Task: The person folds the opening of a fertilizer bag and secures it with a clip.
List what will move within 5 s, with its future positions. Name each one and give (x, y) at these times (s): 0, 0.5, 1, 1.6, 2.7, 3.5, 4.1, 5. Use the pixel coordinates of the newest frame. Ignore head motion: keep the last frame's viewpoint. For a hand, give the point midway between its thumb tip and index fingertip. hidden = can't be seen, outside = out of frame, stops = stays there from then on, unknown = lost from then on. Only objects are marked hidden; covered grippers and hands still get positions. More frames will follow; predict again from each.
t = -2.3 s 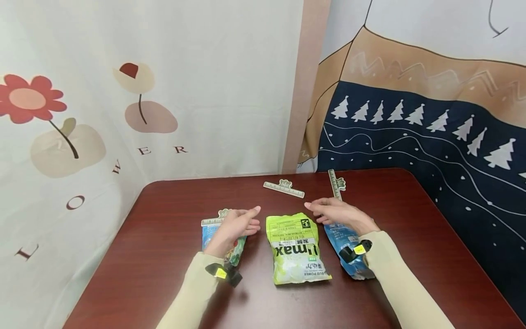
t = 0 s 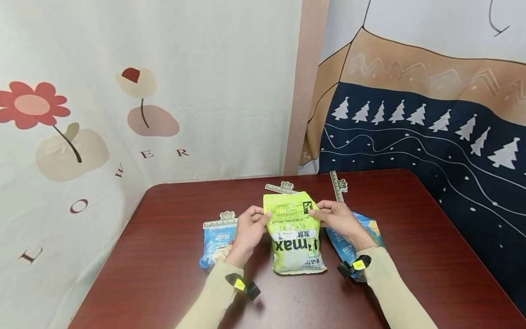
lime green Umax fertilizer bag: (294, 235) (292, 225) (288, 221) (290, 225) (292, 228) (293, 232) stops
left hand: (263, 216) (260, 210) (256, 210) (258, 216) (264, 215) (261, 222) (262, 223) (283, 219)
right hand: (304, 213) (304, 208) (301, 207) (305, 214) (302, 214) (305, 218) (304, 220) (285, 221)

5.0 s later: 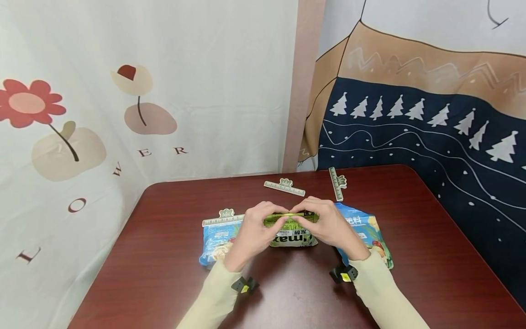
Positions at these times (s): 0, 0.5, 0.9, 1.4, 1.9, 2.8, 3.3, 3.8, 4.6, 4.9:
left hand: (282, 216) (281, 220) (281, 220) (278, 221) (273, 223) (267, 220) (266, 223) (263, 223) (260, 224) (258, 225)
right hand: (284, 218) (284, 220) (286, 220) (288, 220) (294, 221) (300, 217) (302, 219) (303, 219) (308, 219) (310, 219)

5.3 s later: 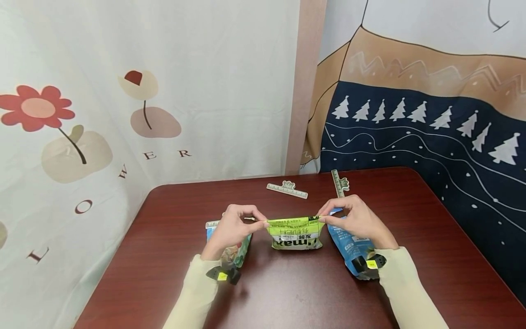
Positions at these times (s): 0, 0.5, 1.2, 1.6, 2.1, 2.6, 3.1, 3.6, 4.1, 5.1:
left hand: (261, 225) (261, 223) (261, 220) (261, 207) (266, 192) (279, 189) (286, 188) (286, 187) (283, 188) (281, 191)

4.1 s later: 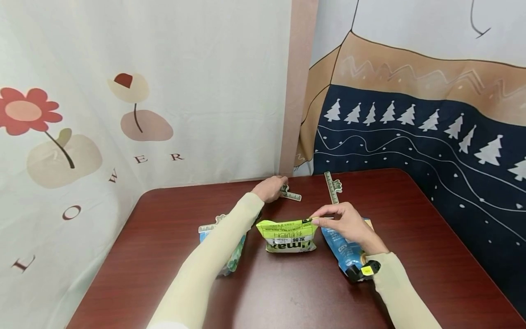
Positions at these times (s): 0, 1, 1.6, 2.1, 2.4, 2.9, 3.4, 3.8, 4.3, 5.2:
wide white bag clip: (284, 193) (283, 195) (280, 196) (277, 189) (273, 189) (273, 188) (273, 191) (274, 197) (278, 206) (283, 218)
left hand: (277, 190) (275, 193) (271, 193) (266, 187) (263, 186) (260, 185) (256, 187) (256, 194) (259, 203) (264, 214)

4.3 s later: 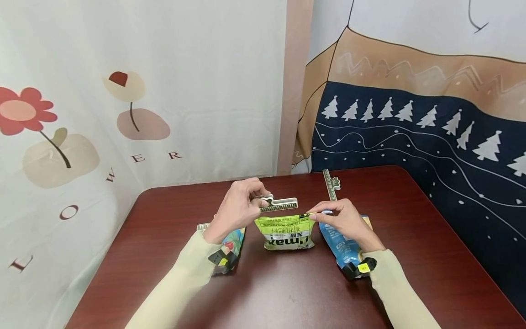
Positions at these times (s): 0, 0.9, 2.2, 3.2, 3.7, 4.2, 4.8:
wide white bag clip: (274, 205) (282, 217) (296, 216) (298, 216) (293, 214) (292, 214) (288, 215)
left hand: (256, 202) (261, 212) (271, 213) (276, 214) (282, 214) (267, 220) (254, 219)

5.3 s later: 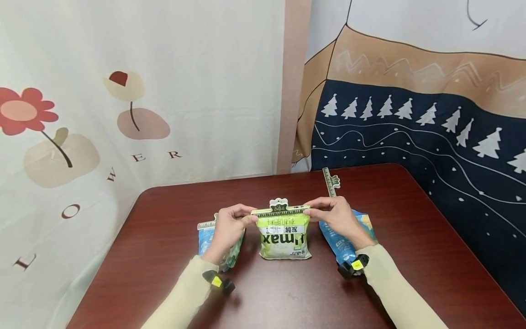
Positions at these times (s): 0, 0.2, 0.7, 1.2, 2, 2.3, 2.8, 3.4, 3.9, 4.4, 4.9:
lime green Umax fertilizer bag: (284, 236) (281, 236) (278, 239) (277, 239) (277, 238) (277, 238) (272, 237) stops
wide white bag clip: (280, 210) (275, 208) (270, 209) (270, 212) (269, 214) (269, 214) (259, 218) stops
left hand: (250, 214) (250, 214) (248, 216) (247, 218) (247, 219) (248, 209) (265, 190) (299, 198) (312, 212) (313, 220) (314, 221)
right hand: (297, 210) (295, 208) (291, 208) (289, 212) (288, 214) (289, 211) (300, 201) (335, 199) (359, 205) (360, 214) (358, 218)

